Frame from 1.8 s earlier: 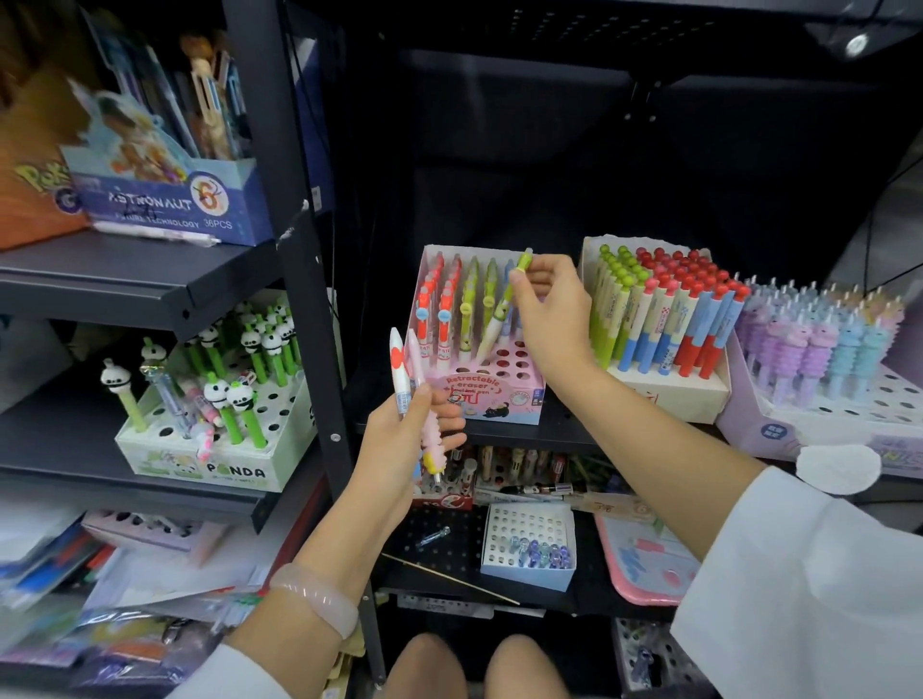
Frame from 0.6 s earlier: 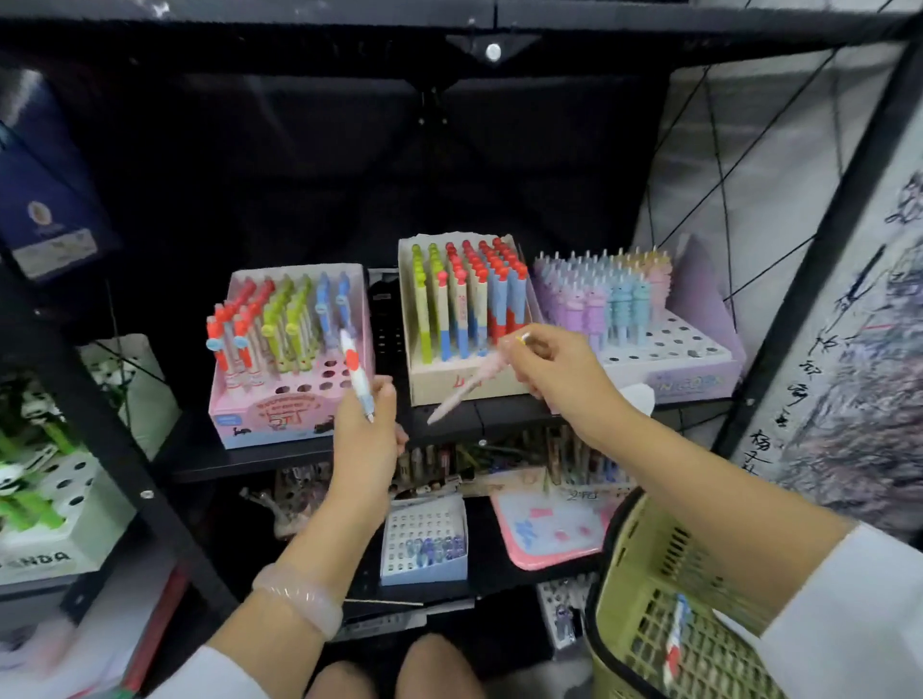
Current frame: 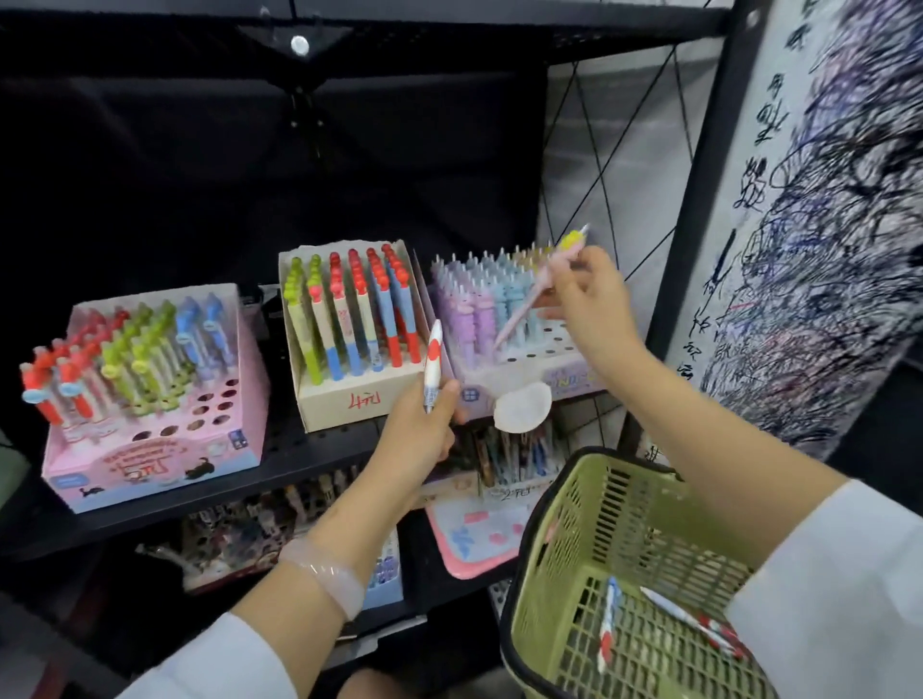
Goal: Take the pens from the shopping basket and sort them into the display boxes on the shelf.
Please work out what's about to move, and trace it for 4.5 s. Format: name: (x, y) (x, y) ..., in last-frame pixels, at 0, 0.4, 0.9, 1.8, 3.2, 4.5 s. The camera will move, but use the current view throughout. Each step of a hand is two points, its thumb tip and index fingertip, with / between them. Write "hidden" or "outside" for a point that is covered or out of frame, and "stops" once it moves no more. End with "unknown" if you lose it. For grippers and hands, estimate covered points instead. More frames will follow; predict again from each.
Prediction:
pink unicorn pen: (539, 287) (586, 263) (569, 279) stops
blue and white pen with red grip: (433, 368) (484, 314) (484, 317) (383, 320) (210, 342) hidden
left hand: (451, 375)/(460, 390) (476, 332)/(492, 337) (473, 331)/(489, 329) (342, 370)/(356, 365) (143, 440)/(149, 410) (653, 626)/(660, 622)
right hand: (553, 257)/(551, 266) (588, 242)/(592, 247) (570, 278)/(574, 287) (348, 350)/(327, 354) (208, 357)/(225, 325) outside

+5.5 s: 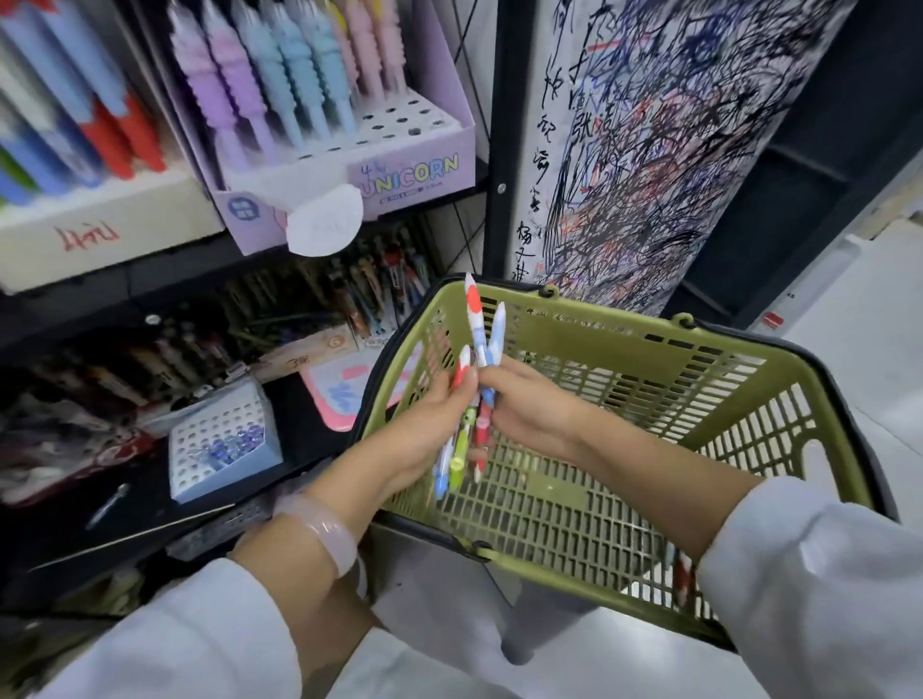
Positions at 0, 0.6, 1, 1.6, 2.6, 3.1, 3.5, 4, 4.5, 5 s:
blue and white pen with red grip: (477, 329) (342, 270) (131, 357) outside outside outside outside hidden hidden hidden
pink-capped white pen: (490, 386) (285, 334) outside outside outside outside outside outside outside outside
green and white pen: (463, 440) (272, 433) (4, 482) outside outside outside outside outside outside outside
blue and white pen with red grip: (451, 421) (282, 389) (2, 413) outside outside outside outside outside outside outside
left hand: (483, 363)/(476, 355) (312, 338)/(326, 365) (73, 383)/(51, 395) outside outside outside outside outside outside outside
right hand: (460, 375)/(443, 383) (333, 308)/(329, 303) (206, 382)/(140, 397) outside outside outside outside outside outside outside

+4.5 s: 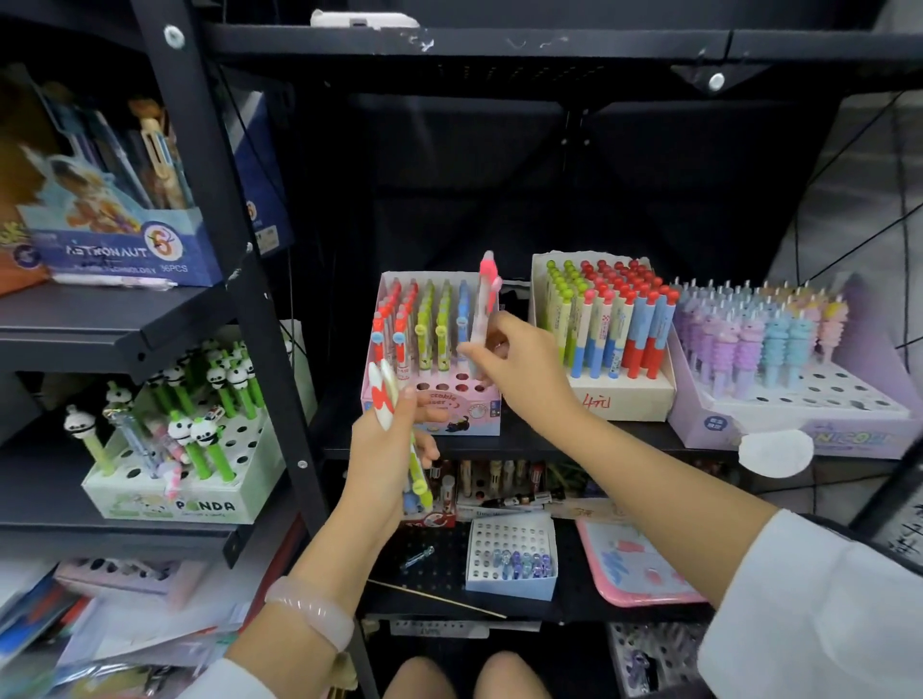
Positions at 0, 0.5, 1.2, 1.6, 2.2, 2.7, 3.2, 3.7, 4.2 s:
pink-capped white pen: (483, 306) (424, 320) (419, 338) (418, 347) stops
green and white pen: (408, 440) (374, 430) (389, 404) (366, 402) (433, 364) (467, 330) (441, 349) stops
blue and white pen with red grip: (391, 429) (357, 424) (372, 383) (347, 406) (386, 422) (390, 444) (402, 416) (404, 368) (484, 326)
left hand: (407, 383)/(430, 401) (373, 377)/(399, 394) (396, 349)/(414, 353) (347, 346)/(385, 357) (397, 361)/(412, 374) (387, 392)/(402, 405) (395, 382)/(414, 379) (380, 364)/(374, 361) (448, 389)/(440, 354)
right hand: (459, 343)/(476, 346) (404, 350)/(436, 363) (418, 351)/(430, 363) (416, 360)/(431, 369) (467, 350)/(463, 347) (472, 290)/(479, 305) (422, 323)/(453, 341) (474, 333)/(474, 367) (508, 284)/(511, 279)

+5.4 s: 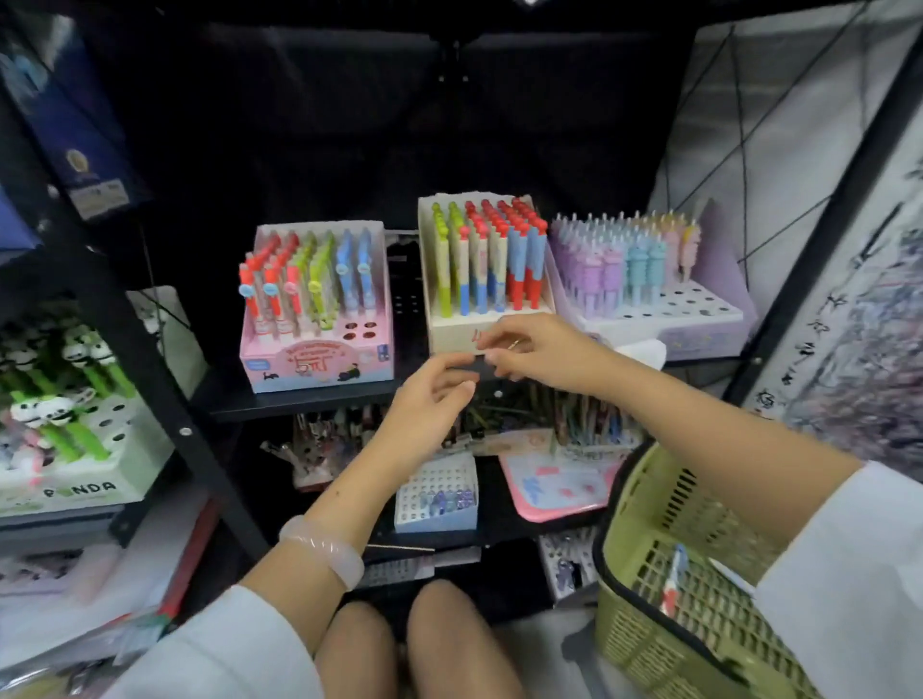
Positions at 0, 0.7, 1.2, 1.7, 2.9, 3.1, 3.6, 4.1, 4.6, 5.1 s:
blue and white pen with red grip: (674, 581) (690, 580) (761, 606) (743, 627) (450, 379) (424, 385) (303, 380) (280, 391) (276, 378) (289, 392)
red-capped white pen: (733, 578) (733, 578) (756, 591) (739, 615) (528, 357) (462, 342) (371, 259) (348, 287) (335, 288) (335, 288)
red-capped white pen: hidden (861, 617) (863, 609) hidden hidden hidden hidden (285, 365) (275, 345) (381, 271)
left hand: (474, 374)/(480, 352) (703, 542)/(707, 538) (718, 549)/(717, 544) (716, 549)/(718, 546) (476, 357)/(482, 363) (463, 366)/(471, 380) (324, 343)/(328, 345) (305, 349)/(325, 376) (284, 328)/(289, 307) (295, 344)/(305, 356)
right hand: (484, 352)/(475, 348) (689, 602)/(676, 590) (781, 617)/(786, 600) (772, 634)/(773, 614) (512, 326)/(507, 317) (448, 303)/(444, 301) (380, 218)/(385, 212) (342, 260)/(353, 253) (313, 347)/(325, 353) (400, 229)/(395, 244)

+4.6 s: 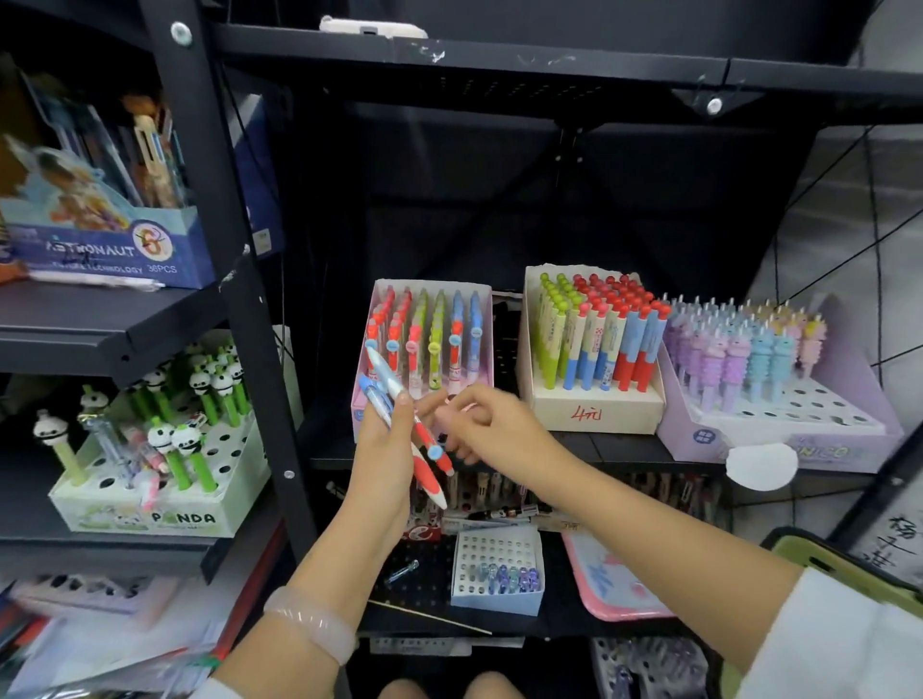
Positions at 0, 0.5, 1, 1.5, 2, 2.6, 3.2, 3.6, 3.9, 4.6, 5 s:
blue and white pen with red grip: (404, 442) (401, 453) (408, 450) (436, 443) (477, 349) (457, 359) stops
red-capped white pen: (408, 409) (511, 345) (479, 353) stops
left hand: (405, 387)/(415, 368) (407, 403)/(414, 416) (403, 406)/(420, 416) (430, 399)/(436, 409) (429, 432)/(429, 411) (507, 457)/(521, 439) outside outside outside outside outside
right hand: (431, 410)/(439, 416) (529, 303)/(523, 318) (467, 328)/(481, 336) (444, 374)/(446, 398) (477, 313)/(480, 320) (492, 390)/(487, 382) outside outside outside outside outside

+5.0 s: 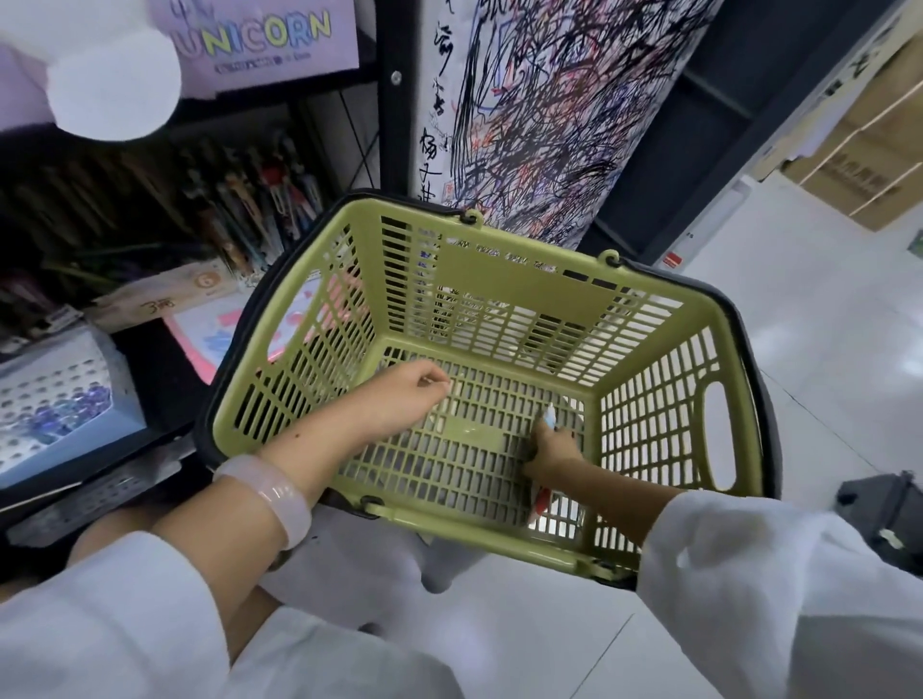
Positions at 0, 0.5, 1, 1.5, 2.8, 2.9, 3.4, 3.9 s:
blue and white pen with red grip: (544, 487) (474, 449) (321, 364) outside hidden hidden hidden hidden
light blue unicorn pen: (542, 447) (383, 319) (242, 347) hidden hidden hidden outside outside
left hand: (449, 380)/(457, 380) (414, 341)/(439, 324) (351, 341)/(372, 344) outside unknown
right hand: (527, 466)/(526, 435) (410, 326)/(383, 308) (429, 339)/(401, 317) outside unknown

